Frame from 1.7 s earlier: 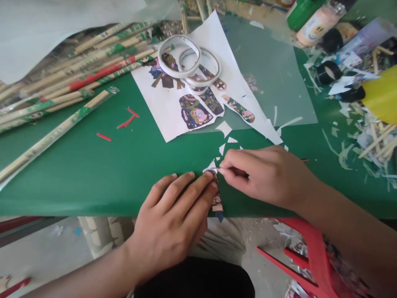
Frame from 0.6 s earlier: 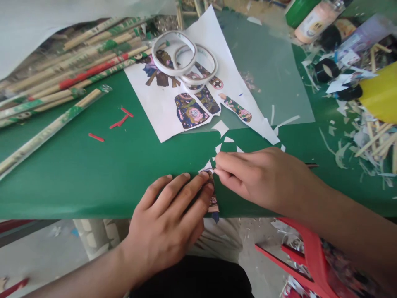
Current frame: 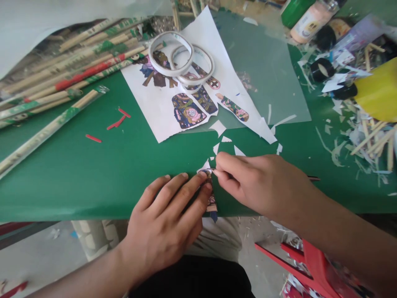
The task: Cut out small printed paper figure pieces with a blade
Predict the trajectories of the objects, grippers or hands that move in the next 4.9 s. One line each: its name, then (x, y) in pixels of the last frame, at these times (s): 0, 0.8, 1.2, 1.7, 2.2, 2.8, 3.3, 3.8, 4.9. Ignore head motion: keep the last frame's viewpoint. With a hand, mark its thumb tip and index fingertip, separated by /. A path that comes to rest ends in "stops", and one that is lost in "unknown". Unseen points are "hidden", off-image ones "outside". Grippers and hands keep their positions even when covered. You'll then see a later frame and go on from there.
slim craft knife: (239, 173) (232, 177) (233, 181) (228, 183) (224, 186) (244, 187) (237, 224) (235, 224) (240, 218)
small printed paper figure piece: (210, 195) (218, 193) (218, 193) (215, 189) (211, 185) (215, 192) (207, 195) (208, 196) (213, 197)
left hand: (201, 207)/(211, 189) (207, 207)/(213, 184) (208, 206)/(214, 183) (208, 207)/(213, 183) (203, 204)/(210, 181) (201, 205)/(209, 181) (188, 186)/(201, 170) (195, 181)/(194, 184) (197, 176)/(194, 184)
right hand: (225, 168)/(232, 179) (226, 171)/(232, 181) (224, 176)/(229, 185) (224, 182)/(225, 187) (222, 182)/(223, 188) (223, 183)/(227, 188) (220, 211)/(214, 195) (221, 213)/(214, 196) (221, 208)/(217, 193)

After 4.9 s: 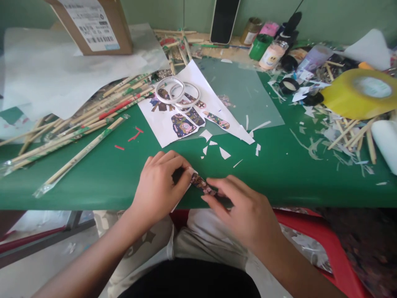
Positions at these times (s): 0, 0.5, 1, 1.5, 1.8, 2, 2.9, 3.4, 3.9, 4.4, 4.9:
slim craft knife: (223, 199) (220, 179) (216, 178) (213, 181) (211, 180) (211, 179) (205, 220) (214, 163) (205, 158) (213, 176) (211, 171)
small printed paper figure piece: (202, 184) (195, 179) (191, 179) (192, 186) (193, 184) (194, 182) (202, 183) (175, 183) (188, 189) (193, 189) (195, 188)
long white paper offcut: hidden (180, 198) (181, 197) (181, 204) (189, 203) (189, 203) (197, 176) (200, 165) (191, 148) stops
left hand: (189, 168)/(188, 175) (187, 168)/(185, 179) (182, 171)/(179, 184) (192, 174)/(191, 182) (192, 172)/(191, 181) (193, 170)/(192, 180) (187, 166)/(178, 151) (173, 170)/(174, 169) (187, 197)/(187, 176) (188, 200)/(190, 179) (188, 200)/(191, 180)
right hand: (208, 191)/(206, 182) (199, 182)/(211, 198) (195, 179)/(206, 196) (192, 185)/(209, 198) (194, 185)/(209, 195) (195, 187)/(210, 194) (183, 183)/(182, 184) (204, 163)/(209, 170) (207, 156)/(210, 166) (197, 174)/(208, 185) (197, 173)/(206, 182)

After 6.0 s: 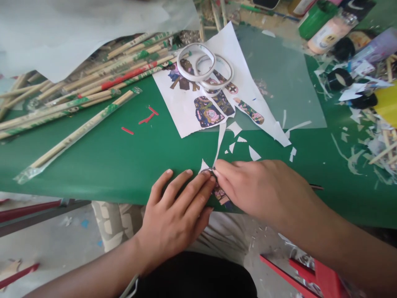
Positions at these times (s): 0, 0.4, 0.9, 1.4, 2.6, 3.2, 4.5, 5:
slim craft knife: (242, 175) (240, 181) (240, 182) (229, 173) (224, 169) (240, 168) outside outside
small printed paper figure piece: (218, 190) (216, 188) (219, 195) (217, 194) (214, 198) (215, 207) outside outside
long white paper offcut: (221, 139) (221, 139) (241, 160) (244, 149) hidden hidden hidden hidden
left hand: (208, 203)/(213, 181) (208, 203)/(214, 181) (209, 203)/(215, 184) (206, 198)/(212, 187) (201, 199)/(211, 188) (206, 201)/(214, 186) (264, 161)/(273, 131) (270, 148)/(282, 123)
right hand: (225, 177)/(232, 187) (225, 177)/(232, 189) (229, 180)/(235, 193) (224, 167)/(223, 173) (217, 168)/(218, 170) (234, 169)/(224, 167) outside outside

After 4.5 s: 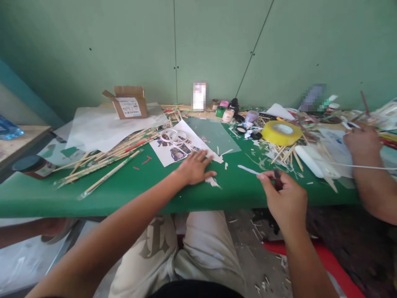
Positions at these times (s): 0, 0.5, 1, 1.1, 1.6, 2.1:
slim craft knife: (277, 179) (283, 178) (248, 171) (242, 171) (210, 141) (233, 169)
small printed paper figure piece: (249, 171) (253, 170) (227, 167) (224, 165) (198, 138) (201, 139)
white sheet with printed figures: (179, 145) (179, 145) (177, 138) (178, 136) (197, 122) (175, 146)
translucent plastic sheet: (215, 137) (215, 137) (216, 136) (215, 135) (218, 113) (211, 144)
left hand: (214, 173)/(214, 157) (212, 165)/(214, 153) (200, 160)/(203, 151) (200, 157)/(201, 148) (190, 134)/(188, 127) (197, 163)/(196, 155)
right hand: (263, 174)/(263, 178) (264, 174)/(264, 178) (236, 167)/(233, 170) (231, 166)/(228, 169) (202, 142)/(205, 140) (223, 157)/(215, 160)

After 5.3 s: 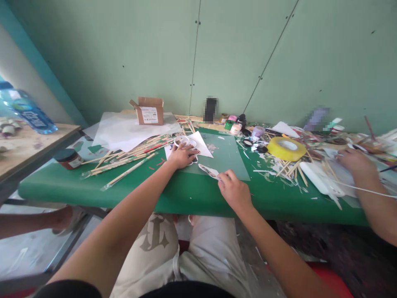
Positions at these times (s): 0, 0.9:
slim craft knife: (223, 179) (238, 178)
narrow printed paper piece with white border: (209, 171) (217, 167)
left hand: (196, 158)/(195, 150) (201, 170)/(204, 162)
right hand: (220, 180)/(219, 178) (239, 173)/(232, 173)

